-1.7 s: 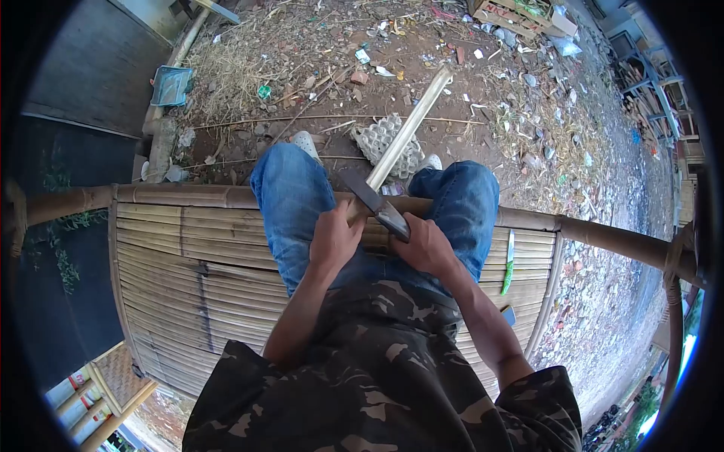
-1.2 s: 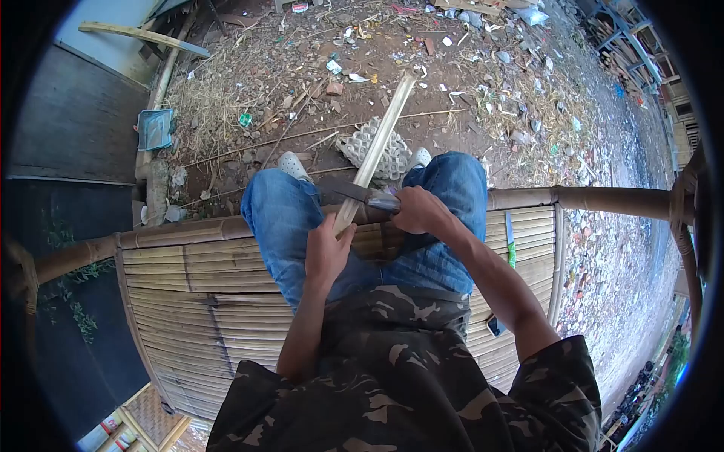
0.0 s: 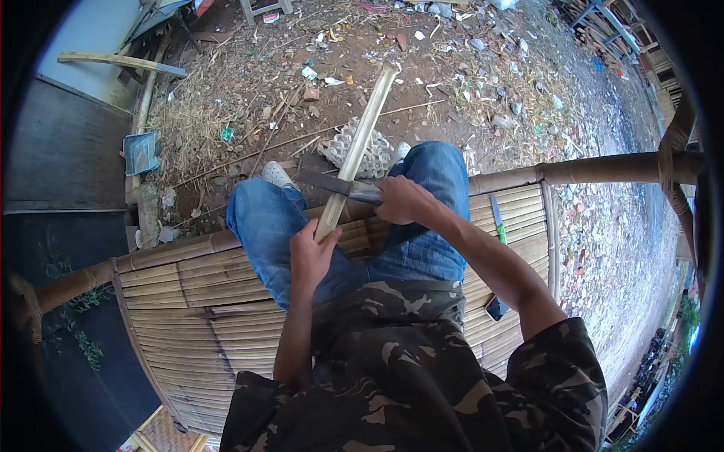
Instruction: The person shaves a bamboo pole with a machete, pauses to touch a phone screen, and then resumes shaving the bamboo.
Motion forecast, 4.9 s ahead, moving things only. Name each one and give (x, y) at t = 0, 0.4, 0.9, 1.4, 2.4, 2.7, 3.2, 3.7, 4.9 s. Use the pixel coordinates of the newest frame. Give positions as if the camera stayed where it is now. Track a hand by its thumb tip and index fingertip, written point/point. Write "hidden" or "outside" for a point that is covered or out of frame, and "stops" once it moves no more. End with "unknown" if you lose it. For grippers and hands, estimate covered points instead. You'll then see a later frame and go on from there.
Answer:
machete with metal handle: (353, 190) (360, 183) (384, 138) (364, 169) (363, 179) (387, 130) (362, 156) (328, 222) (309, 243)
left hand: (339, 230)/(328, 225) (342, 232)/(332, 228) (341, 235)/(333, 232) (339, 234)/(331, 231) (340, 238)/(334, 245) (343, 235)/(337, 238) (336, 231)/(332, 234) (318, 226)/(328, 225) (310, 216)/(315, 218)
right hand: (384, 205)/(385, 197) (396, 196)/(397, 188) (409, 160)/(412, 154) (399, 176)/(403, 169) (399, 189)/(397, 180) (413, 150)/(415, 145) (396, 174)/(398, 165) (342, 257)/(350, 226) (495, 312)/(510, 300)

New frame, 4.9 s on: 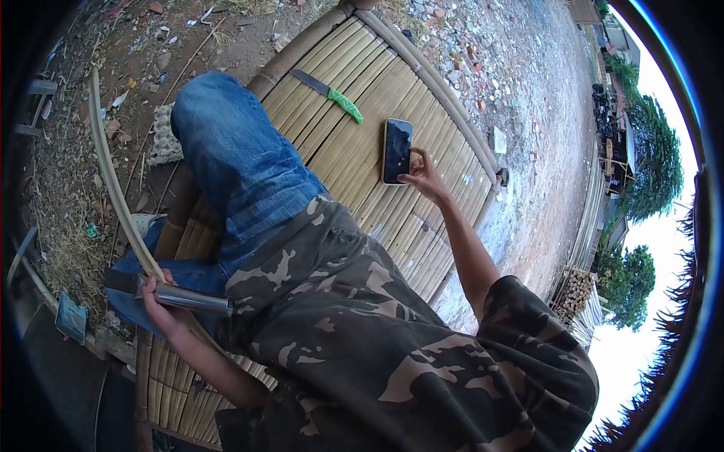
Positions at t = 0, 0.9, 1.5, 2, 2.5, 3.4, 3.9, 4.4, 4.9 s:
right hand: (400, 176)/(409, 151) (401, 167)/(411, 148) (405, 153)/(410, 150) stops

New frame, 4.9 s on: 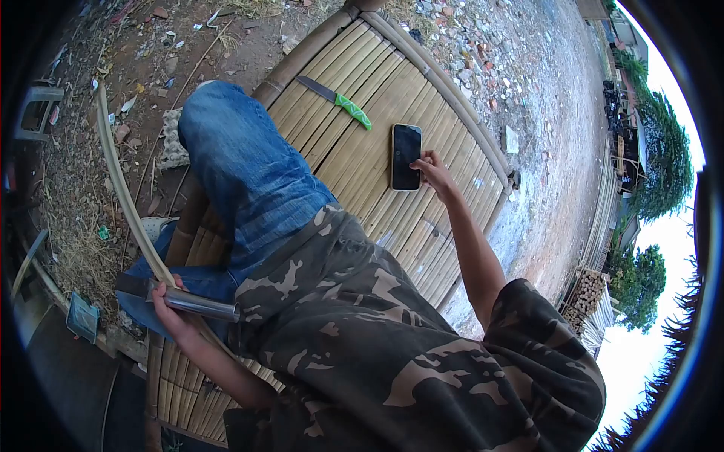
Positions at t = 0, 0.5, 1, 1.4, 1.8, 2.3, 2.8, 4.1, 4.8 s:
right hand: (412, 161)/(418, 157) (411, 163)/(418, 157) (411, 157)/(418, 157) (412, 163)/(419, 156) (413, 161)/(419, 157) (412, 164)/(417, 157) (411, 165)/(417, 157) (413, 159)/(418, 158) (412, 135)/(417, 155)

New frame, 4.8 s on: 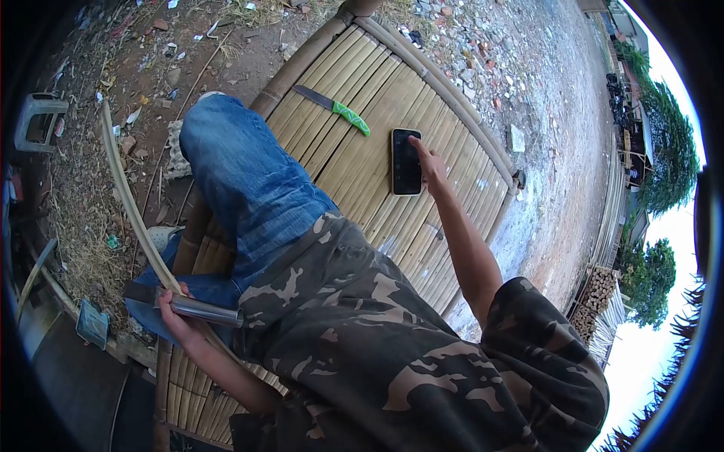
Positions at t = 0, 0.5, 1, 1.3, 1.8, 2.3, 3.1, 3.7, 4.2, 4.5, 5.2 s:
right hand: (412, 139)/(419, 159) (416, 144)/(418, 162) (413, 149)/(419, 163) (413, 146)/(418, 162) (421, 150)/(419, 160) (418, 161)/(419, 160) (418, 163)/(419, 160) (421, 165)/(419, 160) stops

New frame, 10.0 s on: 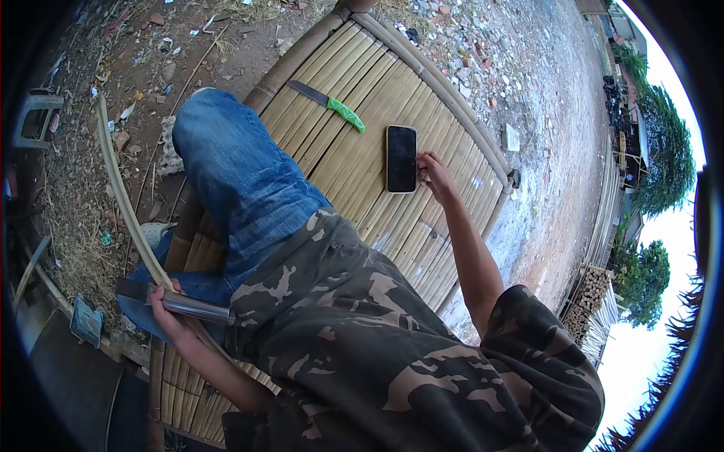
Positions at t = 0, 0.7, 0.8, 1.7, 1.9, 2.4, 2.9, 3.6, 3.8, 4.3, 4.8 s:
right hand: (419, 156)/(416, 156) (390, 134)/(416, 119) (393, 137)/(419, 122) (415, 151)/(430, 139) (417, 145)/(432, 134) (384, 141)/(414, 114) (376, 155)/(395, 114) (369, 160)/(383, 114) (370, 162)/(385, 115) (375, 166)/(393, 118) (377, 168)/(395, 121)

